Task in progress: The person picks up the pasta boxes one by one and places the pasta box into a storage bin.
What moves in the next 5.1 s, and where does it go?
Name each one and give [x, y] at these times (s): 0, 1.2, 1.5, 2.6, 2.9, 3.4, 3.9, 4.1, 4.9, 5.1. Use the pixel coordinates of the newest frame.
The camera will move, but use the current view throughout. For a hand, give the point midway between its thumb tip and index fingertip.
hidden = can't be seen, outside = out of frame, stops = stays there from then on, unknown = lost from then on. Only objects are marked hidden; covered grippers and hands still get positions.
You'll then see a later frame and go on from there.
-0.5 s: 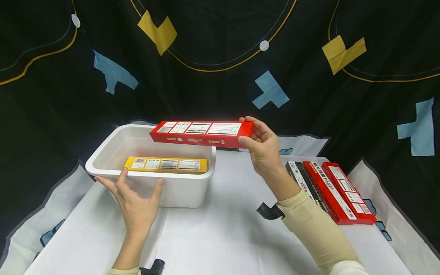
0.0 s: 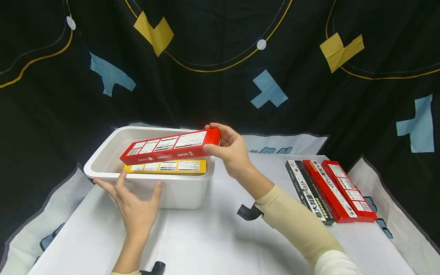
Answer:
red pasta box: [170, 147] [162, 162] [176, 172] hidden hidden hidden hidden hidden hidden hidden
right hand: [202, 133] [173, 148] [181, 149] [224, 159] [236, 163] [257, 166] [285, 174] [295, 179] [313, 197] [313, 203]

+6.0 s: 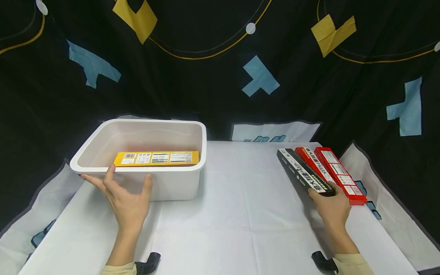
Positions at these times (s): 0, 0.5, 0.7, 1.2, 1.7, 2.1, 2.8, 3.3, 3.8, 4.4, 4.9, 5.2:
black pasta box: [305, 171] [298, 169] [294, 163] [289, 150] [268, 136] [250, 127] [211, 127] [182, 127] [158, 135] [148, 142] [151, 148] [154, 154]
right hand: [314, 185] [313, 175] [312, 171] [311, 156] [301, 141] [287, 128] [244, 120] [214, 118] [187, 121] [172, 127] [177, 130] [180, 132]

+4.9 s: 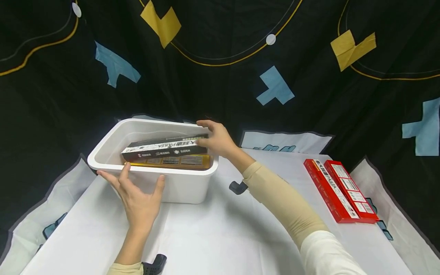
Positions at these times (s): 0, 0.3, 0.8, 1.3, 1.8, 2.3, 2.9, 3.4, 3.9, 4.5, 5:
right hand: [192, 133] [195, 135] [209, 138] [230, 143] [251, 148] [270, 152] [287, 161] [302, 170] [327, 179] [342, 196] [343, 203]

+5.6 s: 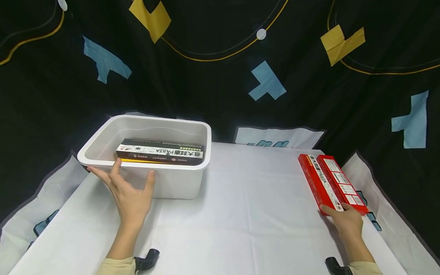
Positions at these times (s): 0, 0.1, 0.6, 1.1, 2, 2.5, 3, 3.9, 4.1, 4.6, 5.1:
red pasta box with white title strip: [320, 183] [320, 182] [324, 179] [319, 171] [292, 148] [272, 139] [240, 135] [175, 146] [164, 150] [155, 154] [152, 153]
right hand: [327, 204] [326, 205] [334, 195] [337, 182] [321, 159] [304, 146] [275, 138] [208, 142] [197, 142] [177, 144] [178, 146]

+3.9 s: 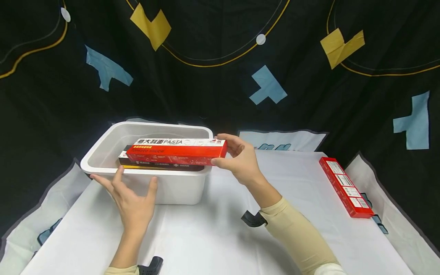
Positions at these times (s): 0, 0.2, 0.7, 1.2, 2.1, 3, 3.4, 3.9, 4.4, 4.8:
red pasta box with white title strip: [177, 151] [166, 155] [157, 159] [154, 159] [157, 165] stops
right hand: [210, 147] [199, 147] [179, 149] [180, 151] [225, 148] [263, 163] [287, 167] [320, 175] [346, 186] [352, 195]

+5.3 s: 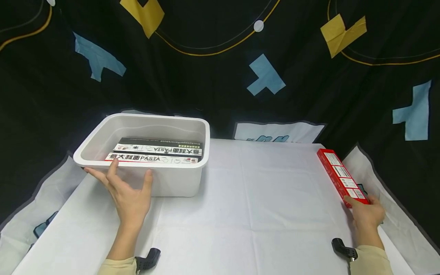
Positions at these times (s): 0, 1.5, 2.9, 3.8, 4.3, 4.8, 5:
red pasta box with white labels: [342, 177] [326, 158] [277, 126] [221, 118] [184, 126] [157, 133] [152, 135]
right hand: [351, 194] [344, 171] [313, 137] [262, 118] [223, 119] [191, 122] [185, 124]

